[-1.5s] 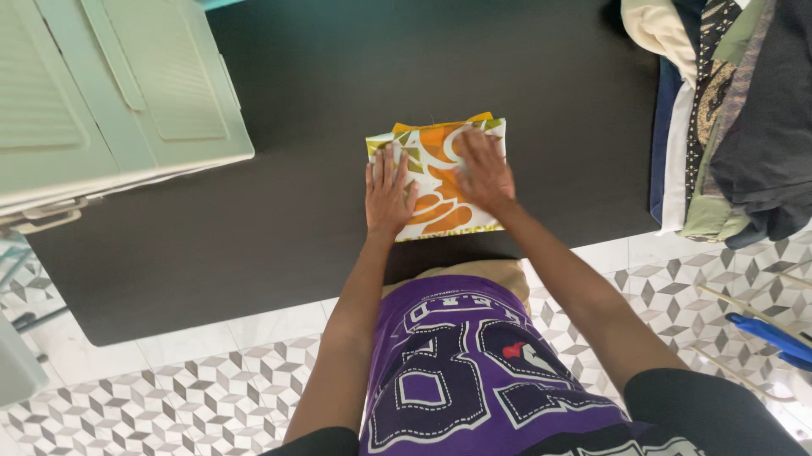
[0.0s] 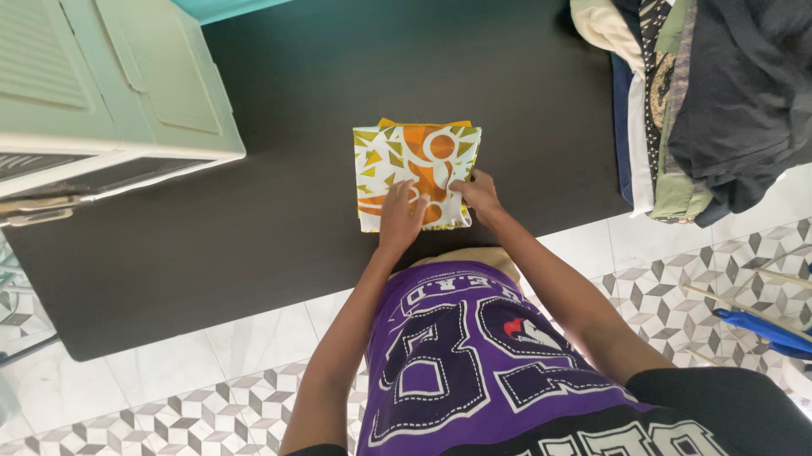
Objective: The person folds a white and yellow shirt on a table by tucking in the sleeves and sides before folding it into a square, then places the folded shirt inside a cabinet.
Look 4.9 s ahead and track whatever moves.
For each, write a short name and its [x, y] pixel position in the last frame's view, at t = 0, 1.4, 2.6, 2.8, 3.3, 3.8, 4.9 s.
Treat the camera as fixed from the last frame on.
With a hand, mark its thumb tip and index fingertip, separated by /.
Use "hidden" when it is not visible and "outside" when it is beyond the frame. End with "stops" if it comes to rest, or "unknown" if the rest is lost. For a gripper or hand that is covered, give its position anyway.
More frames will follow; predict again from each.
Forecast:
white and yellow patterned shirt: [416, 175] [427, 187] [390, 181] [389, 179] [393, 185] [393, 192] [396, 185]
left hand: [427, 200]/[411, 184] [400, 192]/[409, 191] [342, 180]/[317, 178] [352, 195]/[343, 192] [352, 221]/[346, 219] [350, 229]/[344, 224] [368, 193]/[340, 168]
right hand: [451, 184]/[454, 178] [495, 179]/[490, 166] [431, 152]/[441, 141] [439, 179]/[444, 171] [452, 200]/[453, 201] [453, 186]/[455, 187] [431, 162]/[441, 127]

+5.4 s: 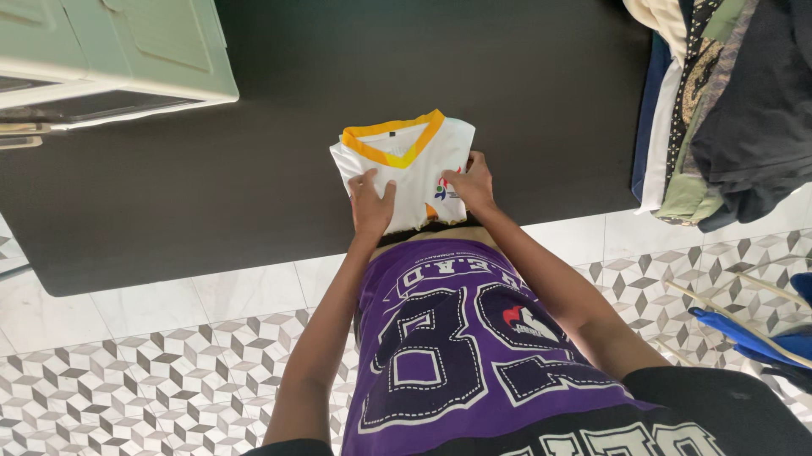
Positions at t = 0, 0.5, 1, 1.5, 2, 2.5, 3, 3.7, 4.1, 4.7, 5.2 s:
white and yellow patterned shirt: [405, 171] [393, 167] [418, 170] [410, 162] [411, 159] [409, 153] [405, 57] [412, 134] [412, 128] stops
left hand: [393, 184]/[373, 170] [418, 178]/[413, 169] [383, 166]/[388, 160] [376, 164]/[331, 150] [368, 173]/[362, 173] [364, 129]/[359, 127] [357, 63]/[353, 56] [376, 245]/[388, 230] [414, 137]/[417, 107] [424, 88]/[412, 94] [396, 72]/[376, 54]
right hand: [445, 174]/[462, 160] [403, 228]/[400, 192] [521, 161]/[512, 147] [469, 165]/[478, 154] [466, 176]/[469, 165] [453, 118]/[462, 98] [496, 41]/[504, 36] [493, 223]/[491, 212] [439, 96]/[457, 89] [427, 103]/[429, 97] [430, 109]/[436, 70]

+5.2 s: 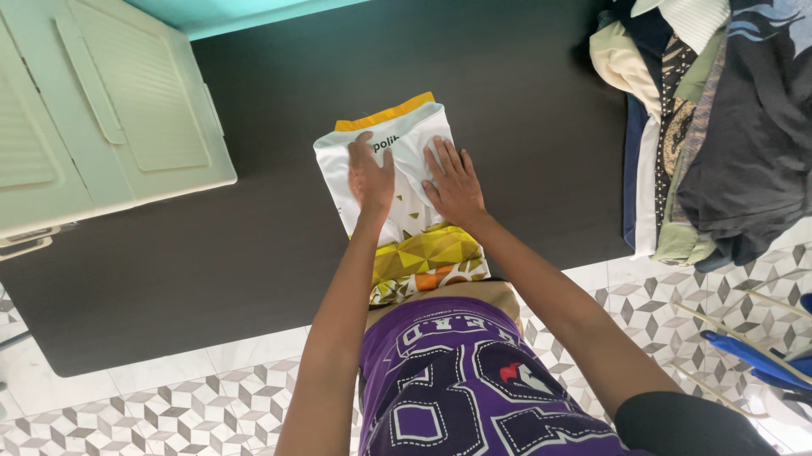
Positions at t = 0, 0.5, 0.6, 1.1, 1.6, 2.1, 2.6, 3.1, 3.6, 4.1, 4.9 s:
left hand: [389, 153]/[370, 137] [382, 167]/[375, 167] [392, 170]/[384, 166] [401, 169]/[393, 146] [372, 286]/[378, 248] [368, 290]/[350, 269] [358, 270]/[349, 268] [365, 272]/[345, 264] [356, 238]/[361, 236] [370, 271]/[371, 273] [388, 317]/[369, 280]
right hand: [425, 184]/[428, 149] [413, 188]/[415, 152] [414, 189]/[416, 152] [411, 189]/[416, 150] [468, 245]/[462, 215] [475, 283]/[475, 261] [466, 243]/[469, 239] [468, 258]/[474, 249] [473, 225]/[471, 231] [482, 235]/[470, 234] [479, 284]/[476, 266]

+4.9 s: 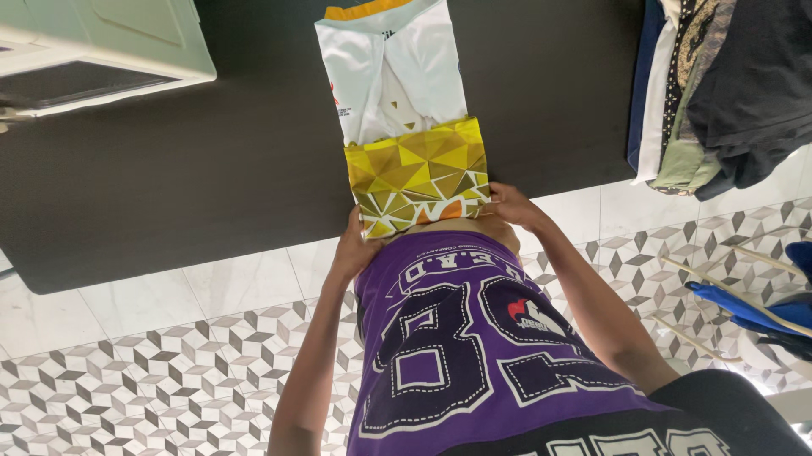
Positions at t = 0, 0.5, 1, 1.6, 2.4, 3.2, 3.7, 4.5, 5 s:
white and yellow patterned shirt: [403, 120] [402, 119] [399, 107] [387, 67] [381, 52] [384, 64] [387, 72] [407, 106] [404, 119]
left hand: [382, 241]/[361, 204] [373, 243]/[374, 221] [360, 218]/[361, 206] [313, 44]/[309, 37] [309, 19]/[284, 17] [334, 128]/[327, 129] [339, 145]/[332, 145] [367, 159]/[353, 166] [372, 176]/[357, 182]
right hand: [477, 209]/[474, 192] [489, 208]/[481, 196] [483, 190]/[479, 177] [461, 19]/[461, 7] outside [464, 78]/[469, 84] [468, 99]/[476, 96] [467, 120]/[476, 113] [465, 129]/[472, 121]

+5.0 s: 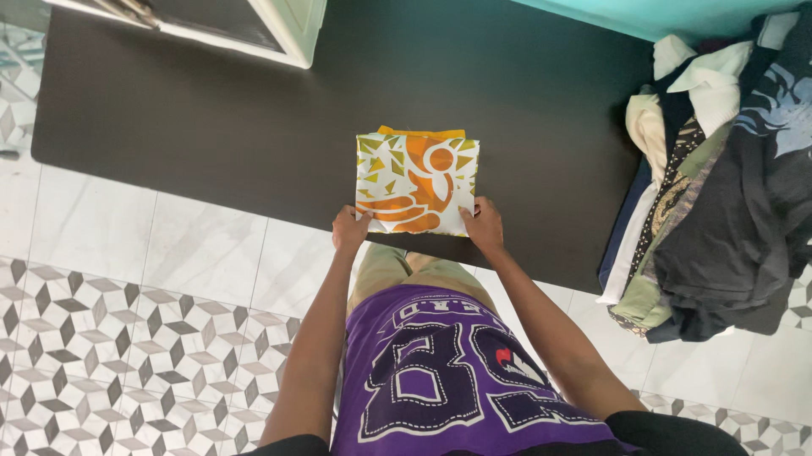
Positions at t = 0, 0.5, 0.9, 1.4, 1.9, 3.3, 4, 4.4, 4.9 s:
white and yellow patterned shirt: [417, 181] [421, 181] [425, 174] [426, 168] [421, 186] [421, 186] [421, 186] [409, 184] [349, 167]
smoky translucent cabinet door: [216, 20] [216, 20] [216, 20] [216, 20] [216, 20] [395, 67] [462, 117] stops
smoky translucent cabinet door: [47, 2] [47, 2] [47, 2] [47, 2] [47, 2] outside outside stops
left hand: [371, 214]/[356, 214] [371, 207]/[358, 205] [370, 195]/[356, 194] [369, 189]/[353, 180] [319, 136]/[298, 114] [231, 93]/[208, 53] [239, 172]/[230, 161] [282, 179]/[280, 173] [306, 161]/[293, 156]
right hand: [463, 209]/[471, 206] [460, 213]/[471, 211] [458, 209]/[469, 208] [458, 195]/[476, 188] [372, 145]/[380, 123] [349, 138]/[368, 131] [353, 204]/[386, 187] [357, 192]/[365, 178] [304, 180]/[312, 165]

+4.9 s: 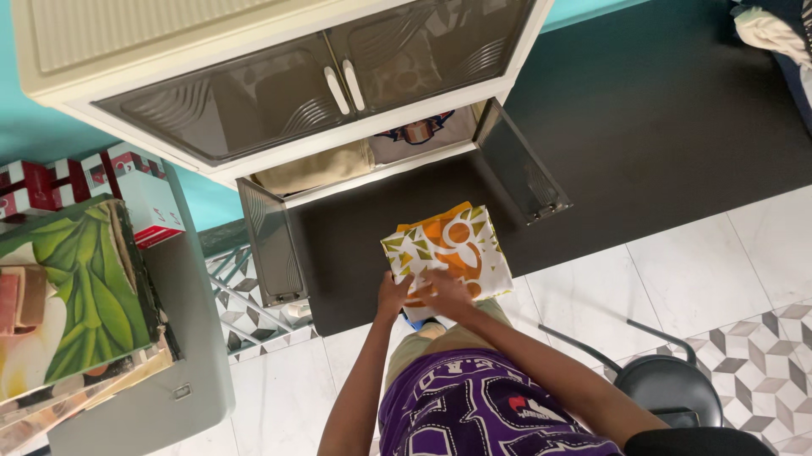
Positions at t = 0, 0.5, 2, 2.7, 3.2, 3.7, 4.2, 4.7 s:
white and yellow patterned shirt: [448, 258] [441, 266] [399, 146] [415, 134] [431, 122] stops
smoky translucent cabinet door: [521, 162] [521, 162] [521, 162] [521, 162] [521, 162] [521, 162] [521, 162] [481, 152]
smoky translucent cabinet door: [272, 244] [272, 244] [272, 244] [272, 244] [272, 244] [272, 244] [272, 244] [301, 211]
left hand: [413, 274]/[401, 273] [411, 274]/[398, 270] [345, 130]/[340, 127] [388, 149]/[386, 137] [392, 166]/[383, 150] [417, 236]/[399, 213] [348, 286]/[309, 299] [360, 250]/[333, 245]
right hand: [421, 293]/[420, 277] [469, 252]/[498, 238] [436, 112]/[445, 107] [412, 131]/[420, 117] [433, 142]/[439, 117] [445, 231]/[453, 199] [538, 241]/[546, 219] [480, 221]/[490, 206]

